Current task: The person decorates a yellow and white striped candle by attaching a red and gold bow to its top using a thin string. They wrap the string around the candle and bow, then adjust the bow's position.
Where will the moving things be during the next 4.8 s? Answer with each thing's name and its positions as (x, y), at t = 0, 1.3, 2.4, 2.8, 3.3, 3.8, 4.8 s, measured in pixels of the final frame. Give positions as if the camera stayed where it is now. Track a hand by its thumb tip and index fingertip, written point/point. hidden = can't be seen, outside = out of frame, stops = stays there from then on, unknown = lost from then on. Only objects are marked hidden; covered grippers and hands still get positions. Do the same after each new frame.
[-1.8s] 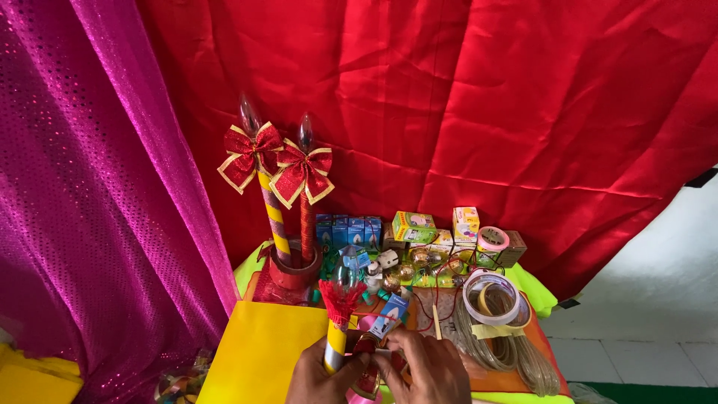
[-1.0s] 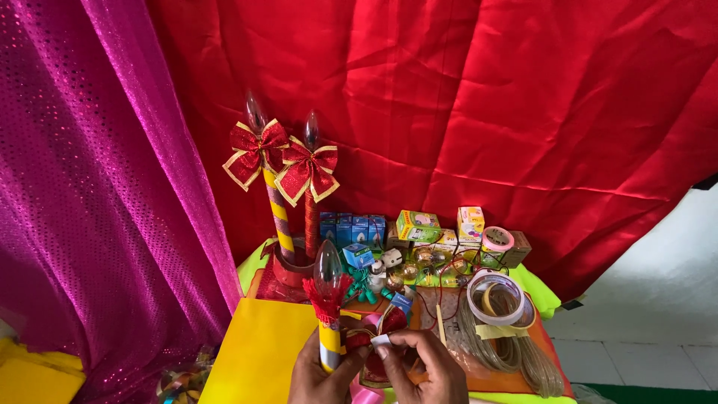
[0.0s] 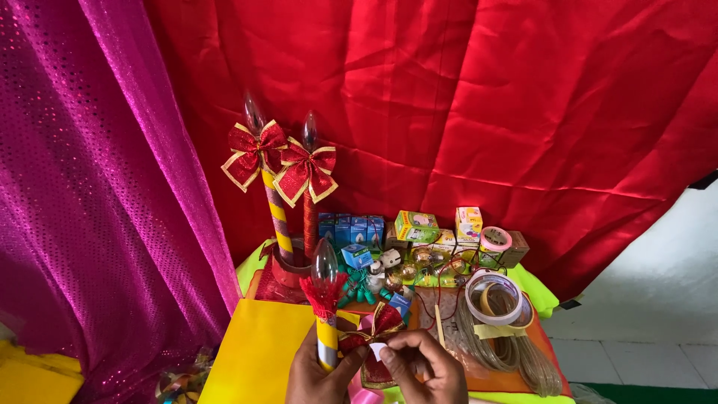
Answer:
yellow and silver striped candle: (326, 337) (334, 334) (260, 353) (233, 342) (228, 339) (277, 334) (352, 275)
red and gold bow: (376, 343) (377, 342) (267, 287) (236, 282) (250, 286) (286, 292) (346, 314)
dark red ribbon strip: hidden hidden outside (344, 377) (361, 392) (397, 389) (437, 388)
left hand: (364, 350)/(352, 319) (372, 349)/(357, 329) (250, 298)/(243, 300) (222, 301)/(218, 305) (234, 305)/(225, 307) (268, 304)/(264, 301) (340, 321)/(331, 296)
right hand: (387, 354)/(391, 348) (384, 350)/(387, 346) outside outside/(319, 378) (357, 362)/(342, 366) (393, 341)/(381, 346) (471, 317)/(461, 313)

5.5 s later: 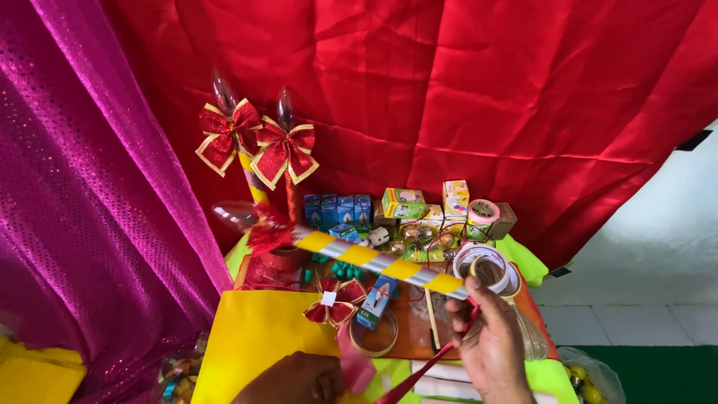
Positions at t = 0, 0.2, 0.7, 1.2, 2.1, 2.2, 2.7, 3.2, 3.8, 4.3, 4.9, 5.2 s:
yellow and silver striped candle: (348, 252) (373, 237) (303, 295) (380, 375) (385, 360) (385, 358) (362, 338) (385, 353) (391, 363) (376, 345) (336, 320) (271, 335)
dark red ribbon strip: (438, 357) (458, 354) (428, 357) (418, 350) (418, 343) (417, 337) (425, 372) (405, 331) (413, 329) (414, 313) (415, 296) (358, 288)
left hand: (334, 398)/(338, 386) outside/(333, 395) (395, 378)/(383, 372) (370, 382)/(383, 346) (390, 374)/(390, 322) (390, 371)/(390, 320) (371, 346)/(367, 298) (394, 366)/(389, 317) (400, 378)/(400, 327) (385, 359)/(376, 303) (346, 321)/(329, 285) (258, 288)/(247, 269)
right hand: (481, 286)/(469, 286) (505, 281)/(493, 281) (422, 299)/(412, 302) (398, 355)/(400, 349) (396, 338)/(398, 341) (395, 335)/(398, 340) (405, 310)/(402, 312) (414, 303)/(409, 301) (425, 302)/(419, 296) (425, 302)/(418, 294) (440, 291)/(434, 284) (450, 294)/(439, 285)

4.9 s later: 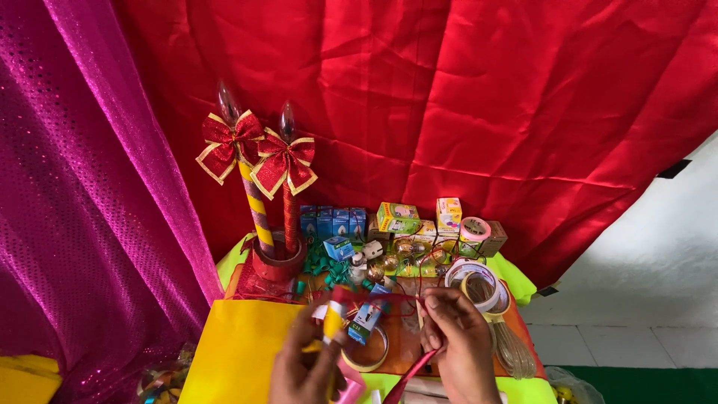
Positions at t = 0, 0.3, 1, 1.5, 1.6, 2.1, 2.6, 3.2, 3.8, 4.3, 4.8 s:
yellow and silver striped candle: (331, 331) (264, 346) (236, 351) (238, 352) (238, 351) (268, 345) (280, 350) (270, 351) (326, 352) (346, 357) (332, 349)
dark red ribbon strip: (409, 309) (353, 300) (311, 284) (317, 286) (317, 286) (354, 313) (359, 330) (324, 320) (373, 331) (375, 327) (408, 351)
left hand: (341, 332)/(325, 296) (253, 297)/(242, 277) (202, 293)/(189, 277) (208, 292)/(194, 275) (209, 293)/(195, 276) (269, 294)/(259, 271) (280, 293)/(273, 277) (219, 289)/(205, 280) (323, 322)/(321, 288) (351, 344)/(352, 299) (344, 326)/(337, 297)
right hand: (434, 304)/(428, 297) (444, 307)/(433, 298) (442, 305)/(442, 287) (435, 301)/(440, 289) (437, 300)/(441, 288) (442, 298)/(447, 286) (424, 314)/(425, 299) (352, 367)/(352, 353) (366, 344)/(372, 308) (392, 346)/(388, 337) (449, 304)/(444, 300)

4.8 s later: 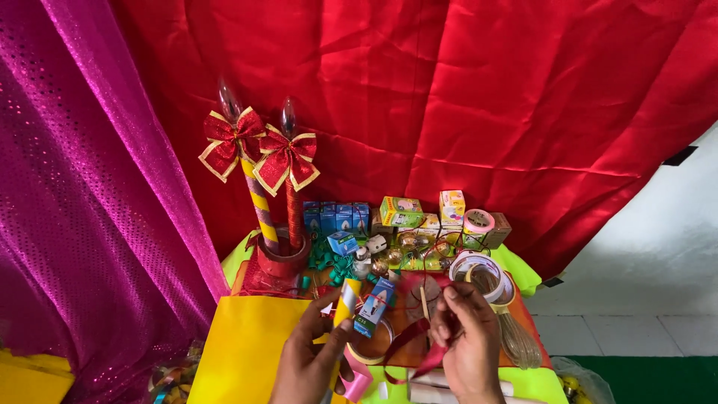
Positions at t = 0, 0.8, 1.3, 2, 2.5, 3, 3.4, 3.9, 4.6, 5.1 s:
yellow and silver striped candle: (338, 342) (307, 347) (292, 346) (305, 345) (301, 346) (316, 344) stops
red and gold bow: (329, 309) (329, 309) (329, 309) (322, 306) (331, 319) (357, 341) stops
dark red ribbon strip: (413, 342) (405, 350) (437, 322) stops
left hand: (349, 319)/(341, 290) (297, 297)/(304, 284) (279, 291)/(289, 286) (306, 295)/(320, 300) (326, 314)/(323, 320) (352, 339)/(352, 329) (356, 343)/(354, 338) (356, 342)/(352, 337) (354, 342)/(354, 337) (354, 337)/(354, 331)
right hand: (453, 296)/(448, 292) (411, 309)/(418, 297) (342, 353)/(338, 342) (344, 347)/(342, 328) (350, 349)/(357, 331) (376, 336)/(376, 314) stops

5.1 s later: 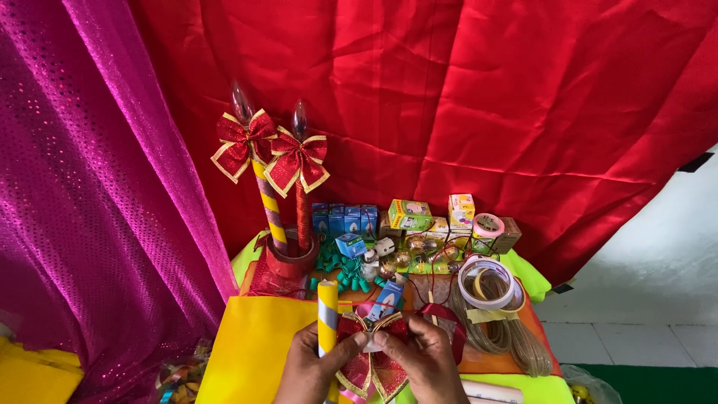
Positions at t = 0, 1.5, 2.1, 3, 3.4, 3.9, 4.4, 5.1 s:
right hand: (384, 338)/(380, 320) (381, 338)/(377, 323) (378, 342)/(371, 334) (382, 342)/(378, 329) (381, 340)/(378, 320) (380, 344)/(377, 315) (381, 343)/(380, 331) (380, 351)/(376, 344)

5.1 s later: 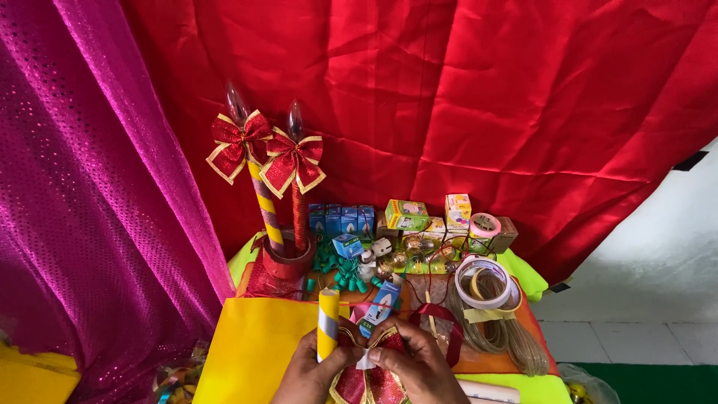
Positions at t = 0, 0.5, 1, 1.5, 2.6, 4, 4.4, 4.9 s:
red and gold bow: (367, 360) (365, 361) (371, 347) (368, 343) (367, 355) (372, 338) (365, 329) (369, 322)
left hand: (351, 352)/(352, 336) (354, 352)/(357, 342) (357, 356)/(356, 339) (361, 347)/(354, 334) (350, 346)/(345, 332) (354, 338)/(353, 333) (347, 332)/(348, 326) (361, 346)/(358, 327)
right hand: (376, 353)/(372, 346) (376, 352)/(374, 349) (384, 338)/(382, 319) (378, 344)/(378, 315) (380, 351)/(380, 338) (384, 332)/(394, 303) (367, 345)/(375, 332) (376, 335)/(378, 320)

